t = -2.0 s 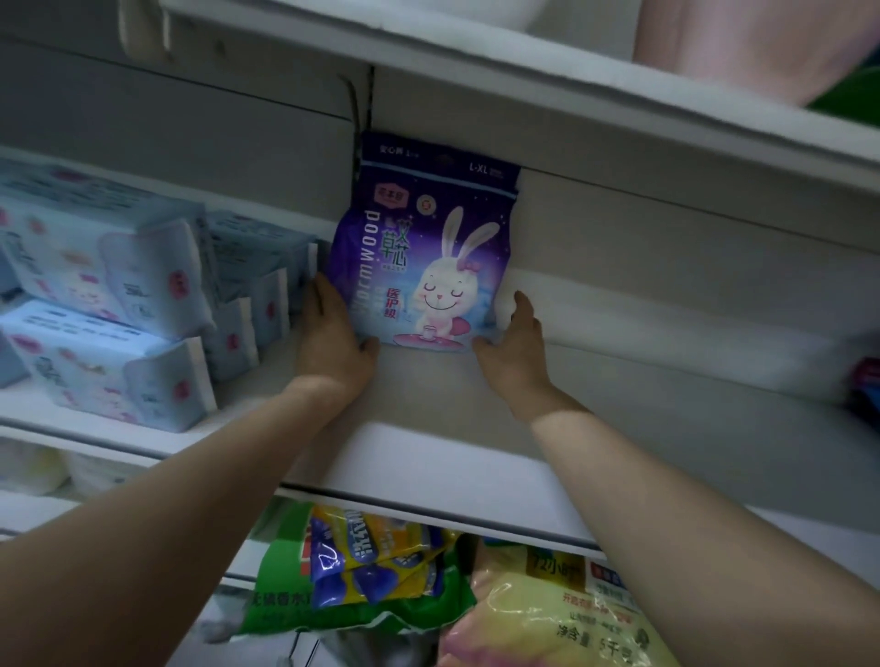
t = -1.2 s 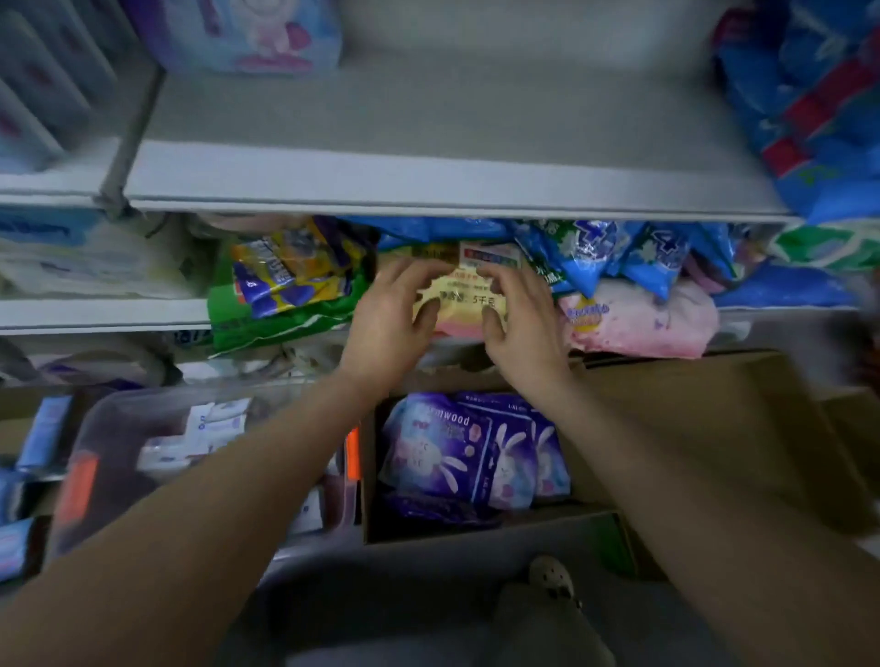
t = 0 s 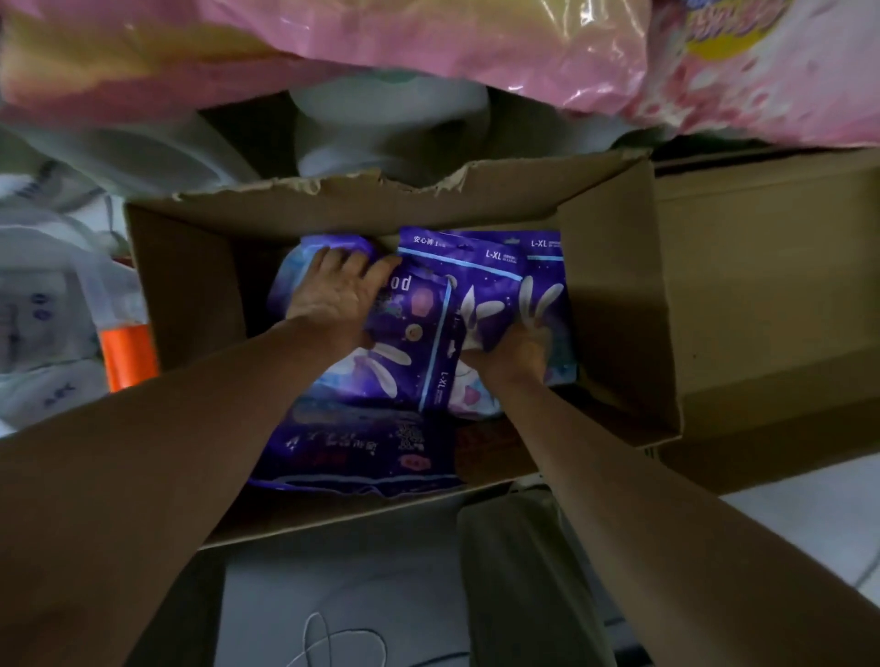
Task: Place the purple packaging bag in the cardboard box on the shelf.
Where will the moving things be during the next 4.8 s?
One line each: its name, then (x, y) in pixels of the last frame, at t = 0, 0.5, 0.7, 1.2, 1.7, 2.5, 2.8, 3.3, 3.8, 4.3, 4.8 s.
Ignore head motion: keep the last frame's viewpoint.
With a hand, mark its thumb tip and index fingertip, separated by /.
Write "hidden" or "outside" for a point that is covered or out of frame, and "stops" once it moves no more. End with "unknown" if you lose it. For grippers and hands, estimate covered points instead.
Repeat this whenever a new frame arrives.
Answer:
purple rabbit bag: (477, 309) (481, 305) (512, 297) hidden hidden hidden hidden hidden hidden hidden hidden
left hand: (378, 339)/(393, 248) (372, 336)/(395, 270) (363, 309)/(358, 253) unknown
right hand: (471, 345)/(517, 318) (499, 329)/(532, 292) (543, 331)/(570, 289) (873, 390)/outside unknown

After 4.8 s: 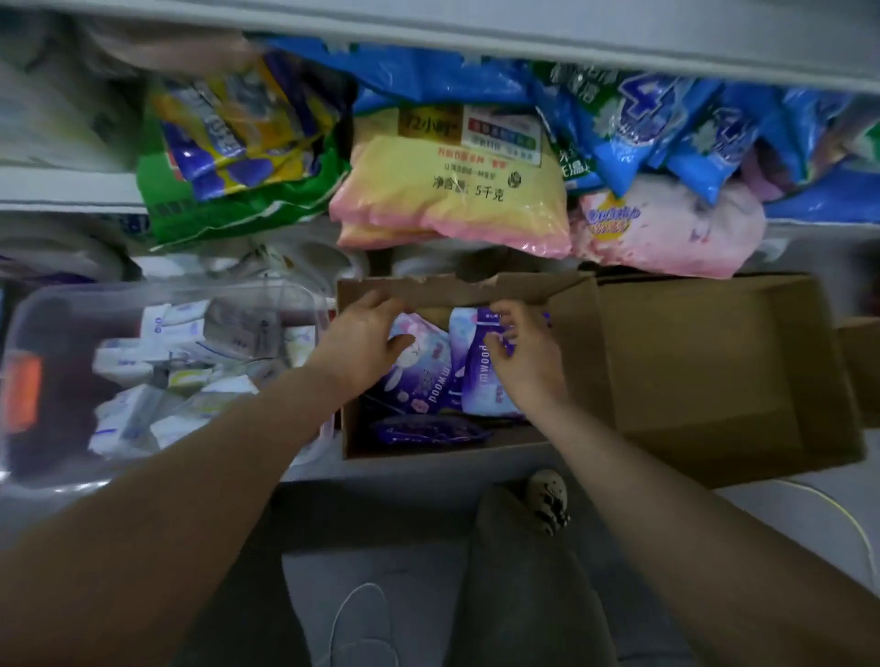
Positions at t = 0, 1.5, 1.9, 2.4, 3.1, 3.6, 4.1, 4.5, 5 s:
purple rabbit bag: (488, 364) (435, 340) (426, 344) (425, 347) (446, 342) (397, 350) (211, 273) outside outside
purple rabbit bag: hidden (499, 349) (494, 356) (492, 366) (521, 353) (546, 370) (493, 170) outside outside
left hand: (404, 340)/(406, 309) (404, 347)/(389, 328) (398, 355)/(381, 335) (400, 364)/(374, 329) (398, 363)/(425, 343) (326, 373)/(374, 337) (186, 319)/(185, 250) outside outside
right hand: (491, 338)/(492, 312) (505, 380)/(525, 358) (485, 375)/(471, 319) (492, 356)/(467, 323) (531, 344)/(528, 331) (560, 389)/(550, 335) (557, 247)/(546, 152) outside outside

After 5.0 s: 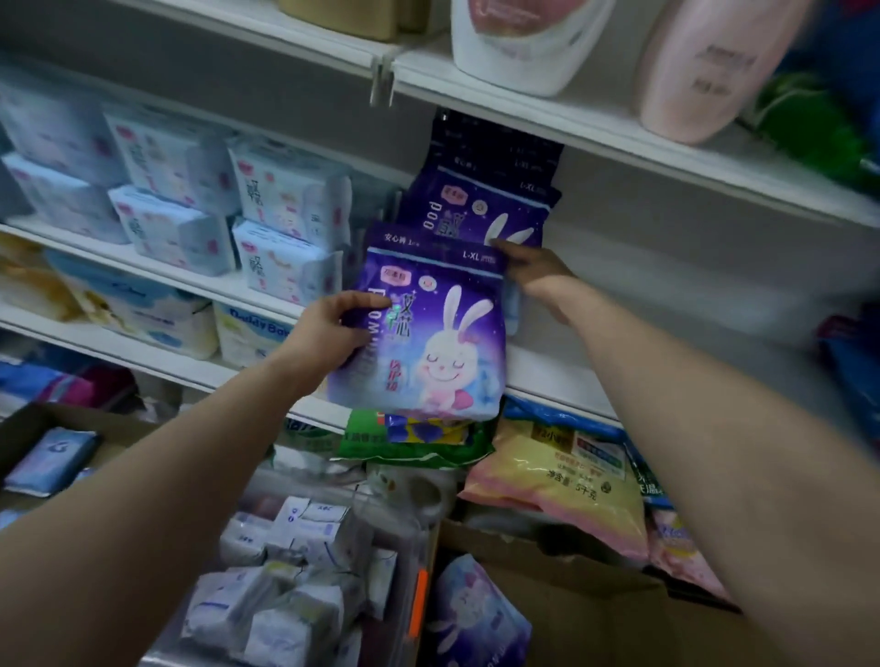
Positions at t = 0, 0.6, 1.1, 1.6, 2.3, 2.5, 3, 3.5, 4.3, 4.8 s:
purple rabbit bag: (425, 327) (473, 241) (493, 253) (559, 352) stops
purple rabbit bag: (474, 220) (492, 176) (492, 176) hidden hidden hidden hidden hidden hidden hidden
purple rabbit bag: outside outside outside outside outside outside (536, 603) (525, 619) (582, 653) (591, 649)
left hand: (363, 340)/(388, 306) (419, 301)/(437, 218) (418, 323)/(432, 252) (499, 520)/(519, 477) outside (487, 661)/(478, 647) (525, 610)/(523, 601) (561, 650)/(544, 632) (494, 641)/(519, 604) (501, 625)/(506, 595)
right hand: (498, 267)/(486, 247) (475, 339)/(524, 271) (500, 356)/(534, 299) (555, 532)/(553, 489) outside outside/(539, 652) outside/(560, 615) (554, 646)/(528, 652) outside/(614, 661) outside/(608, 638)

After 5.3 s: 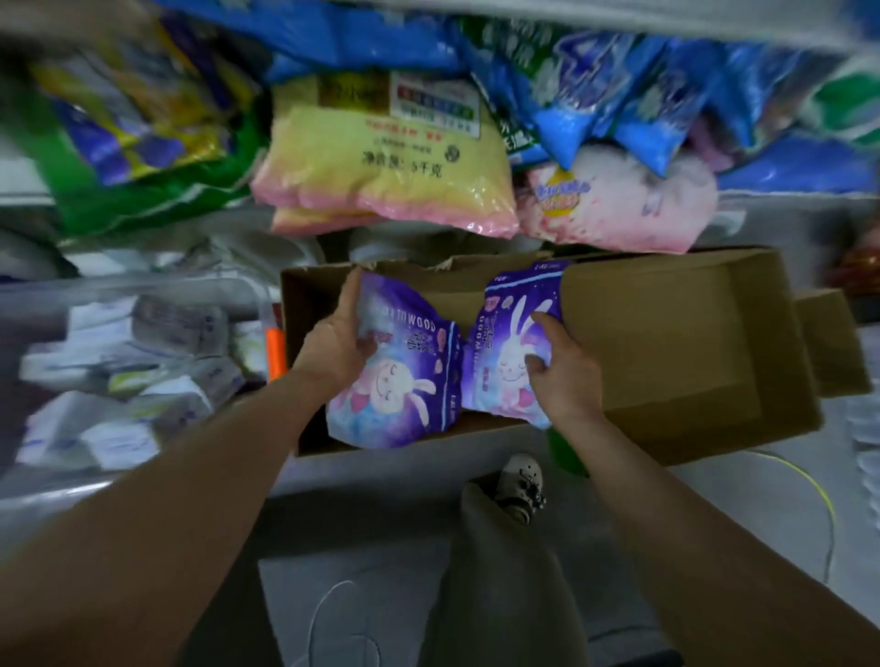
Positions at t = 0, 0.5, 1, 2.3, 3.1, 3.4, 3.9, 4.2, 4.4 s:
purple rabbit bag: (512, 344) (461, 330) outside hidden hidden hidden hidden hidden hidden
purple rabbit bag: (395, 364) (157, 314) outside outside outside outside outside stops
left hand: (371, 338)/(359, 272) (76, 258)/(128, 193) unknown
right hand: (532, 355)/(538, 314) (516, 301)/(482, 247) outside outside outside outside outside (12, 130)/(5, 43) (70, 290)/(68, 229)

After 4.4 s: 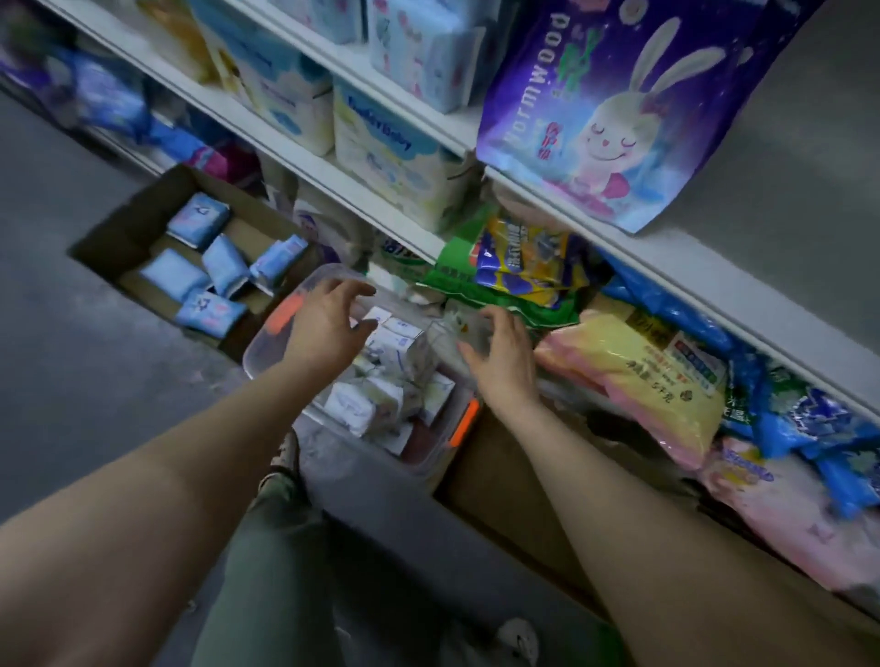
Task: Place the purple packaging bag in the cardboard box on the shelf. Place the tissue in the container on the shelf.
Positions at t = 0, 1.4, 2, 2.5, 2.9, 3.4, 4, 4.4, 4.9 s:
white tissue pack: (399, 344) (480, 385) (772, 429) outside (871, 397) (822, 258) outside stops
white tissue pack: (360, 406) (403, 385) (632, 371) (715, 322) (698, 308) (649, 261) (751, 290) (766, 275) (725, 325)
left hand: (373, 325)/(369, 295) (400, 368)/(392, 370) (653, 299)/(659, 366) (762, 310)/(727, 325) (756, 285)/(707, 292) (674, 295)/(617, 246) (684, 290)/(819, 223) (757, 268)/(744, 256) (740, 321)/(764, 269)
right hand: (459, 344)/(479, 317) (490, 369)/(508, 357) (705, 450)/(737, 383) outside/(828, 368) (843, 359)/(790, 358) (770, 267)/(813, 250) (817, 245)/(754, 264) (806, 300)/(827, 266) (775, 332)/(798, 255)

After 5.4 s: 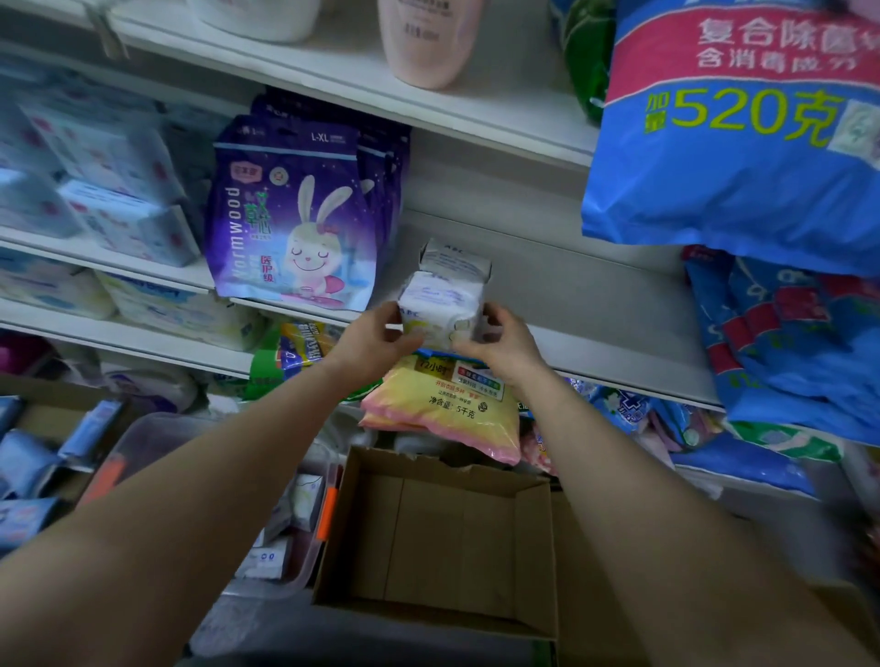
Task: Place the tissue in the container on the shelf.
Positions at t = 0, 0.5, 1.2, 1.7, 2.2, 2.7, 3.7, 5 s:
white tissue pack: (440, 311) (434, 290) (434, 270) stops
white tissue pack: (259, 521) (259, 521) (259, 521) (259, 521) (245, 522) (257, 523) (352, 425) (431, 287)
white tissue pack: (165, 519) (165, 519) (165, 519) (165, 519) (194, 508) (208, 510) (253, 468) (327, 344)
left hand: (419, 339)/(413, 320) (405, 329)/(406, 296) (356, 367)/(363, 337) (217, 518)/(221, 489) (211, 532)/(178, 493) (222, 531)/(191, 499) (273, 470)/(279, 458) (317, 335)/(306, 331)
right hand: (449, 348)/(476, 311) (436, 315)/(458, 274) (410, 370)/(404, 345) (282, 501)/(273, 482) (246, 548)/(250, 498) (246, 509)/(279, 513) (351, 428)/(381, 406) (434, 314)/(459, 280)

